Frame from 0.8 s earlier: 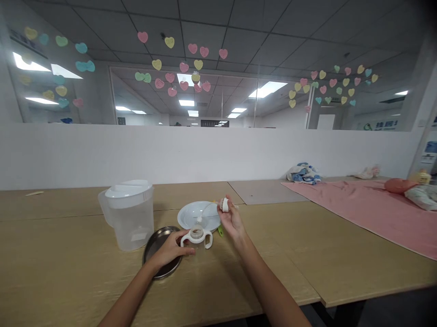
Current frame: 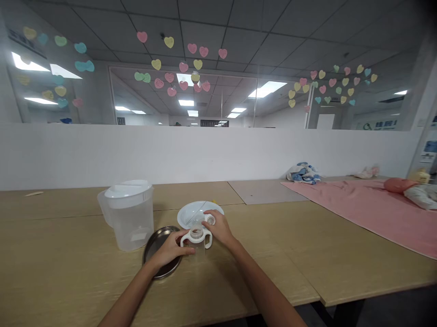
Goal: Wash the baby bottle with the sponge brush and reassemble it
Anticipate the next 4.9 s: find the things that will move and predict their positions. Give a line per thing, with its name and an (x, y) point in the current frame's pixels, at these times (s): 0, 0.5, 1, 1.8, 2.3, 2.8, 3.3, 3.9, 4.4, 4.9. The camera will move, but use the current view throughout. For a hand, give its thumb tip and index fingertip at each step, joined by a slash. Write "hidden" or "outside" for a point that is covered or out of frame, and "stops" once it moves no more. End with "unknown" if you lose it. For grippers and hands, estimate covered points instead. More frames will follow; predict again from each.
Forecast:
white bottle collar with nipple and straw: (210, 219) (214, 214) (214, 217) (219, 220) (224, 217) (224, 216) (223, 215) (220, 216) (218, 217) (215, 213)
right hand: (204, 221)/(205, 212) (208, 213)/(210, 211) (210, 210)/(213, 214) (228, 201)/(220, 215) (231, 204)/(226, 211) (233, 202)/(225, 208) (225, 205)/(229, 205) (222, 204)/(223, 213) (219, 207)/(214, 208) (210, 213)/(214, 205)

